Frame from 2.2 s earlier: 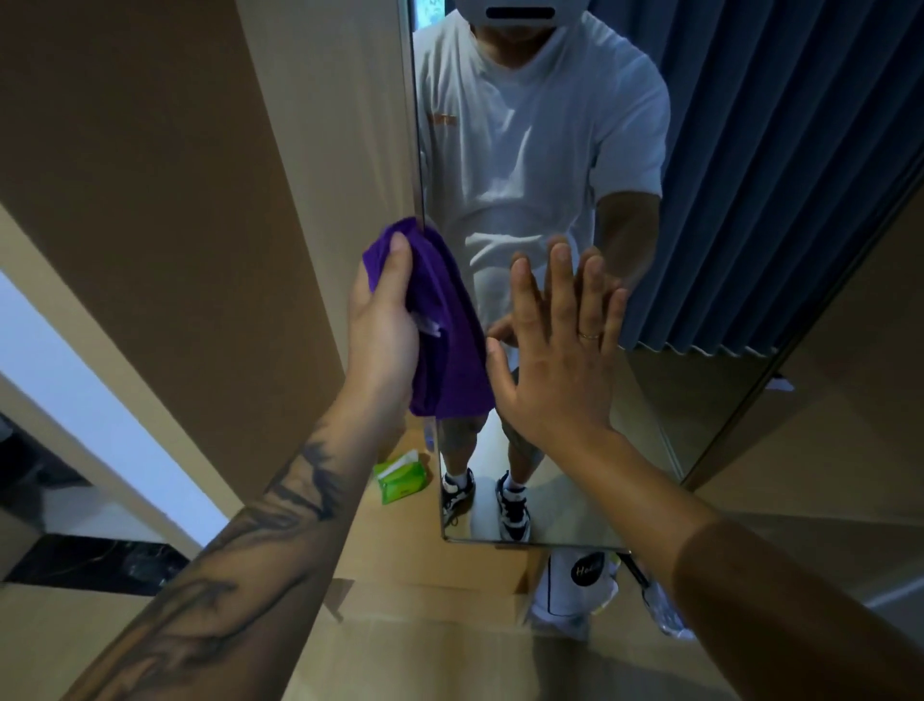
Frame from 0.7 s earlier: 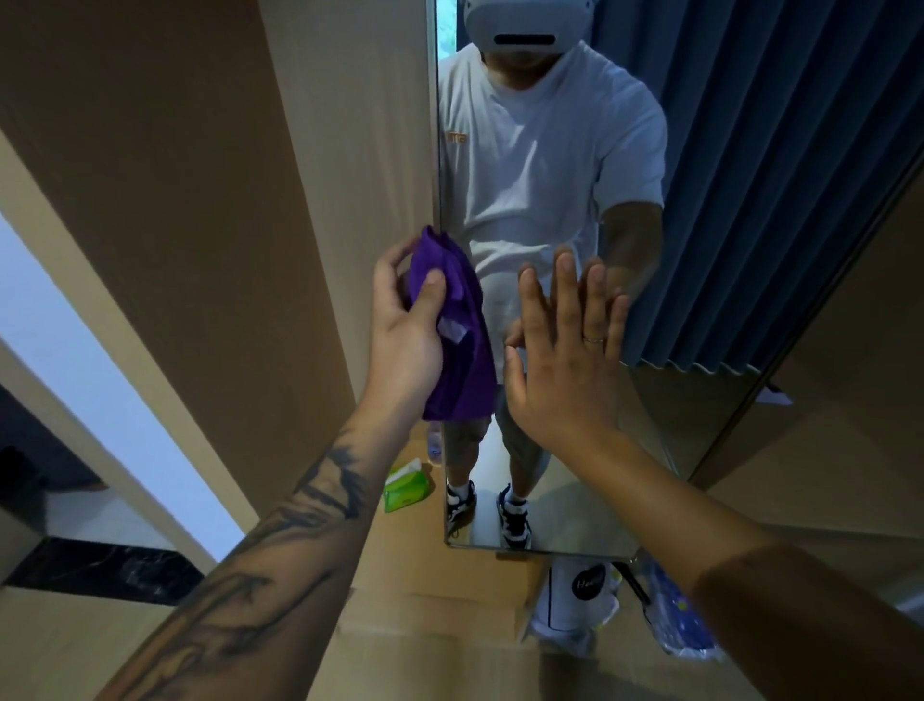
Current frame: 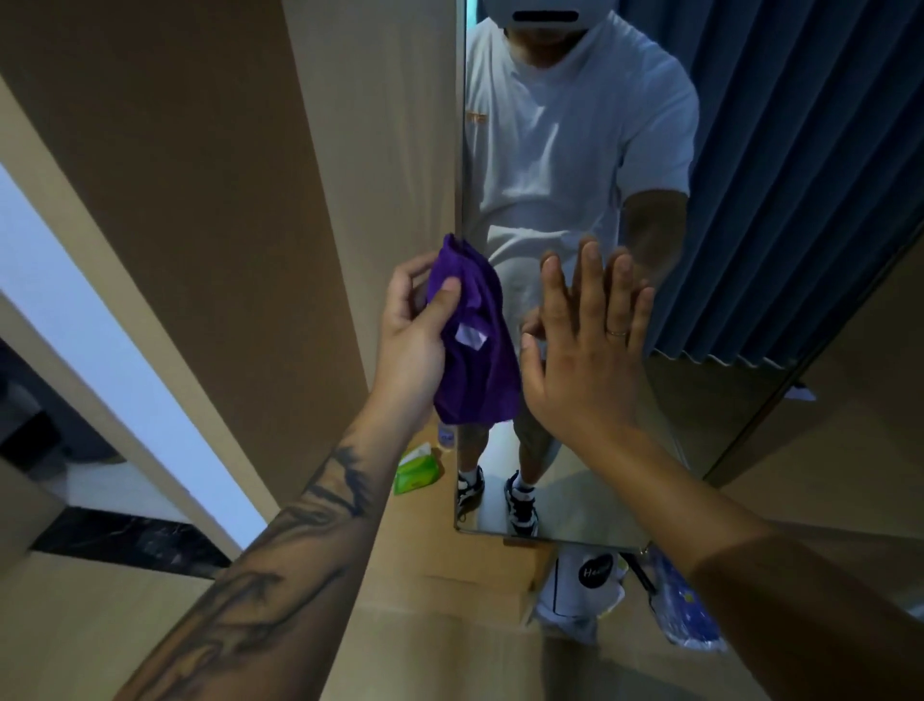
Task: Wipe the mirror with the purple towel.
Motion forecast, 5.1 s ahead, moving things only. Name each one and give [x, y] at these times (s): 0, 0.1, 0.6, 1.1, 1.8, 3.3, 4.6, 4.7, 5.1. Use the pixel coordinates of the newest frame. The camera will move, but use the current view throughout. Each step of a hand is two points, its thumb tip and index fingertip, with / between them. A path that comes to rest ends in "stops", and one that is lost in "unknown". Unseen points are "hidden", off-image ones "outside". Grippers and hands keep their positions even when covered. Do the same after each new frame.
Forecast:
purple towel: [474, 335] [477, 385] [472, 376] [470, 371] [474, 434] [471, 444] [471, 463] [474, 487] [467, 476]
left hand: [453, 289]/[449, 268] [457, 342]/[453, 321] [455, 336]/[450, 315] [456, 335]/[452, 309] [457, 401]/[457, 380] [445, 405]/[453, 401] [445, 429]/[454, 421] [448, 452]/[457, 445] [445, 441]/[453, 433]
right hand: [534, 331]/[564, 256] [530, 336]/[562, 264] [526, 376]/[549, 307] [520, 382]/[547, 316] [522, 390]/[544, 318] [538, 427]/[544, 376] [509, 459]/[548, 431] stops

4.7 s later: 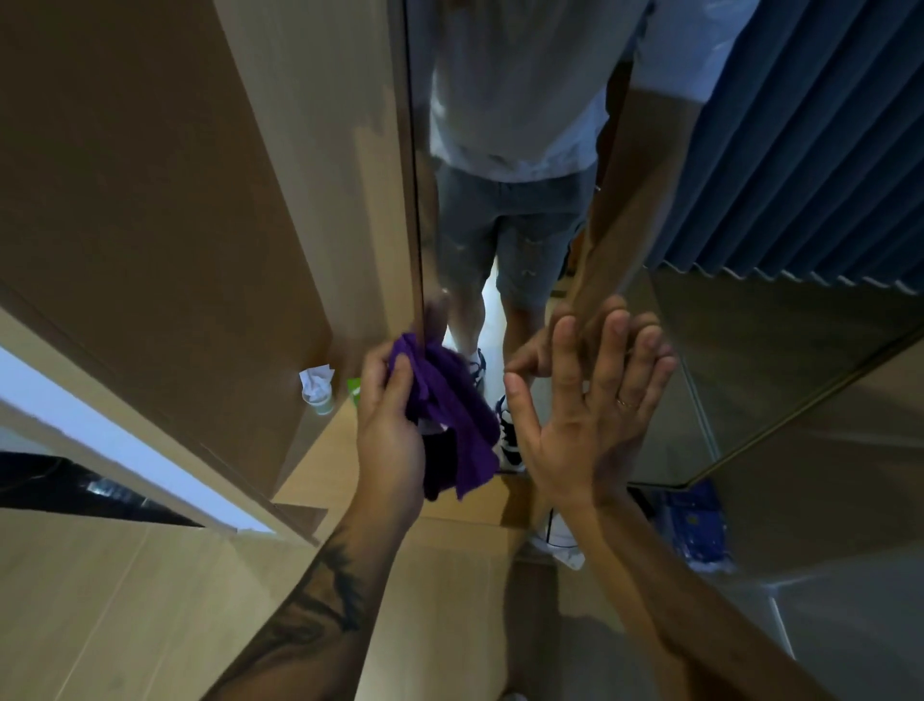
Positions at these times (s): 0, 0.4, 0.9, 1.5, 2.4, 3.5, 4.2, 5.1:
purple towel: [452, 413] [440, 395] [443, 374] [443, 366] [475, 486] [438, 445] [464, 496] [494, 559]
left hand: [408, 359]/[423, 347] [402, 340]/[416, 326] [403, 318]/[419, 312] [397, 312]/[423, 299] [425, 437]/[450, 430] [422, 389]/[444, 388] [425, 437]/[449, 431] [460, 486]/[469, 482]
right hand: [509, 371]/[584, 319] [510, 365]/[583, 318] [509, 366]/[583, 326] [510, 368]/[582, 328] [512, 368]/[579, 328] [512, 365]/[577, 325] [514, 375]/[571, 324] [488, 539]/[492, 513]

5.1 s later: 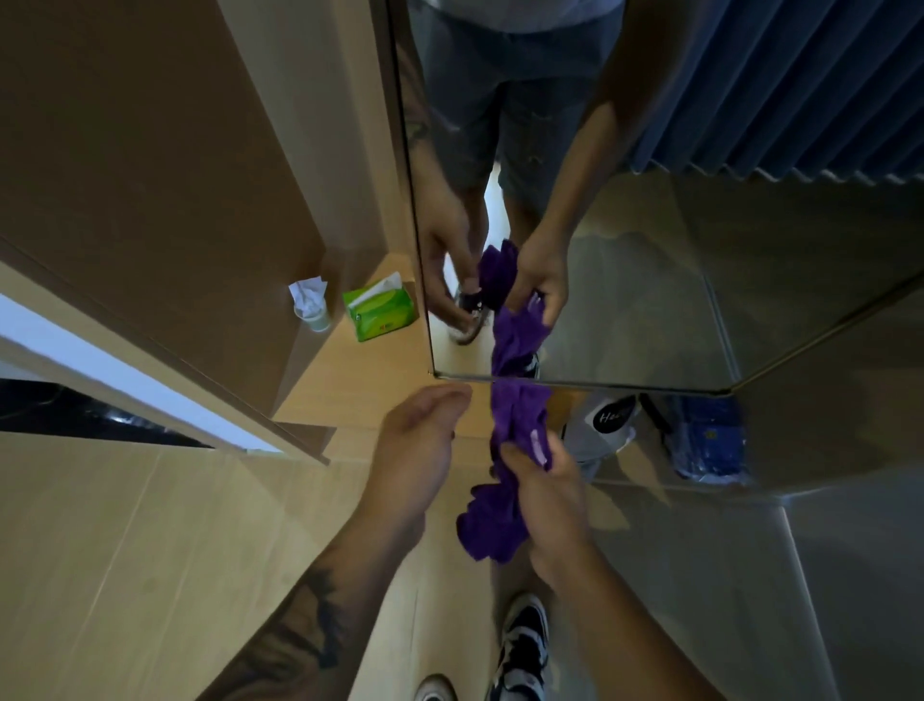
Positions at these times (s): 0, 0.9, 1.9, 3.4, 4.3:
purple towel: [507, 470] [546, 420] [504, 422] [477, 416] [556, 406]
left hand: [466, 388]/[477, 383] [429, 305]/[417, 267] [434, 310]/[423, 265] [432, 326]/[421, 277] [432, 327]/[415, 279]
right hand: [500, 448]/[504, 420] [567, 400]/[587, 386] [507, 418]/[521, 376] [485, 409]/[518, 390] [541, 407]/[579, 382]

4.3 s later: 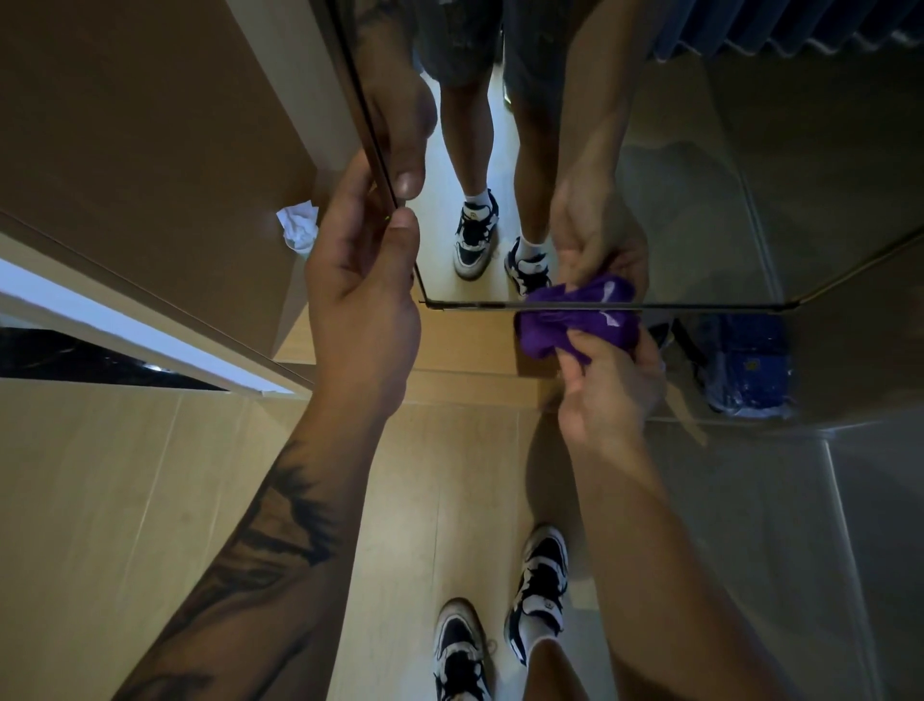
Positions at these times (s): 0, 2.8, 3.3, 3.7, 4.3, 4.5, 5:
purple towel: [575, 331] [703, 340] [631, 341] [656, 338] [645, 344] [727, 341] outside
left hand: [409, 227]/[380, 159] [483, 227]/[425, 180] [468, 232]/[413, 198] [470, 230]/[413, 187] [468, 227]/[386, 196] [478, 224]/[394, 188] [694, 361]/[650, 188]
right hand: [557, 332]/[604, 301] [712, 347]/[722, 331] [642, 352]/[645, 321] [670, 349]/[674, 325] [659, 354]/[668, 318] [728, 339]/[752, 332] [918, 307]/outside

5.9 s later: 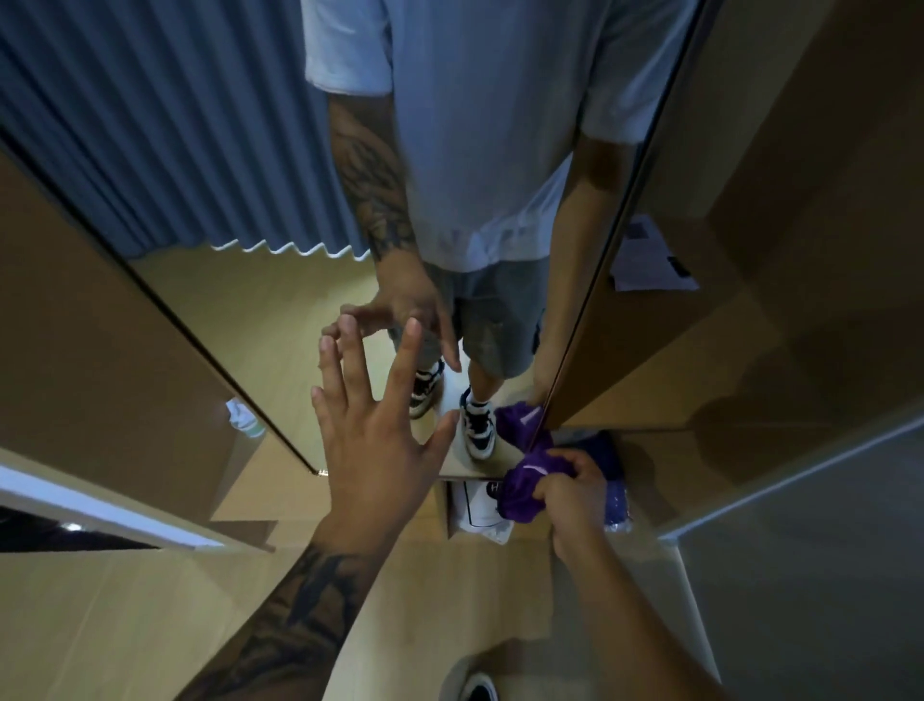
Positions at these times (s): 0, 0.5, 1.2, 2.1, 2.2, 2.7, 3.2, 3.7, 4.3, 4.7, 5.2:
purple towel: [530, 484] [531, 488] [531, 476] [538, 446] [553, 423] [534, 413] [550, 386] [570, 347] [535, 399] [535, 442] [509, 488]
left hand: [456, 407]/[404, 320] [459, 398]/[400, 317] [470, 404]/[405, 316] [452, 399]/[405, 320] [451, 401]/[405, 320] [442, 409]/[410, 326] [442, 415]/[411, 325] [434, 430]/[405, 325] [429, 434]/[399, 325] [432, 433]/[400, 323] [436, 428]/[394, 316]
right hand: [539, 495]/[543, 452] [541, 504]/[545, 460] [552, 496]/[555, 453] [553, 445]/[560, 388] [570, 439]/[588, 377] [556, 431]/[563, 365] [570, 392]/[582, 319] [586, 348]/[620, 280] [553, 382]/[579, 327] [540, 430]/[563, 387] [526, 478]/[527, 460]

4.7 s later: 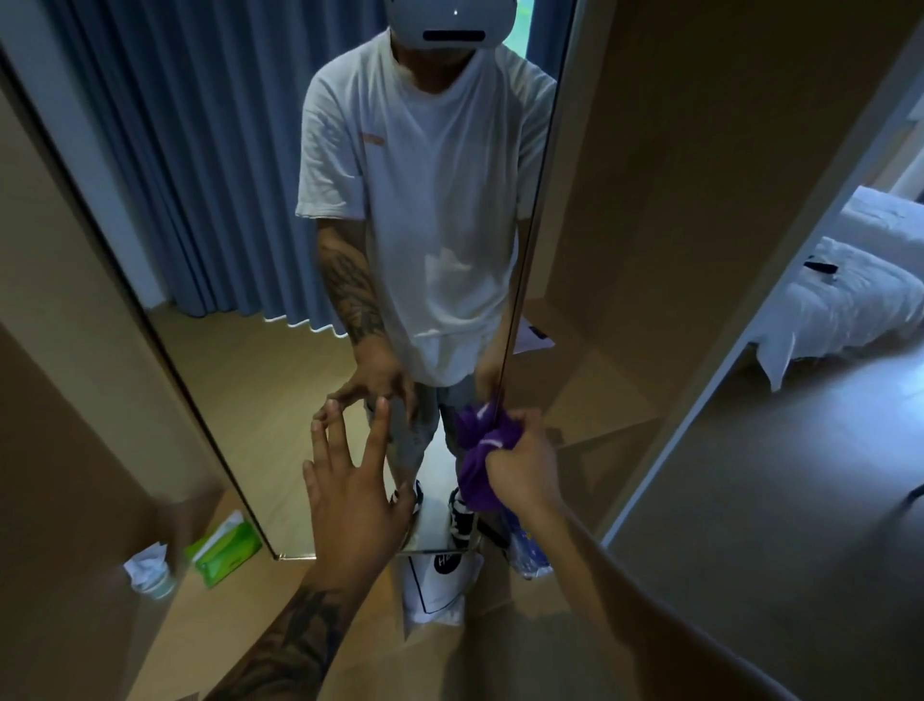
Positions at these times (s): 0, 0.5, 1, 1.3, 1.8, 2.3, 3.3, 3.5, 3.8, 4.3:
purple towel: [488, 463] [471, 520] [466, 542] [466, 521] [483, 429] [502, 332] [518, 297] [534, 209] [539, 216] [536, 198]
left hand: [410, 484]/[376, 403] [413, 479]/[373, 398] [415, 479]/[376, 399] [424, 477]/[374, 401] [421, 478]/[376, 401] [450, 310]/[417, 206] [446, 277]/[415, 185] stops
right hand: [489, 453]/[496, 420] [481, 508]/[478, 494] [476, 540]/[472, 511] [479, 527]/[478, 486] [488, 430]/[493, 389] [512, 327]/[525, 271] [520, 284]/[525, 231] [550, 199]/[555, 128] [544, 198]/[551, 132] [545, 180]/[557, 117]

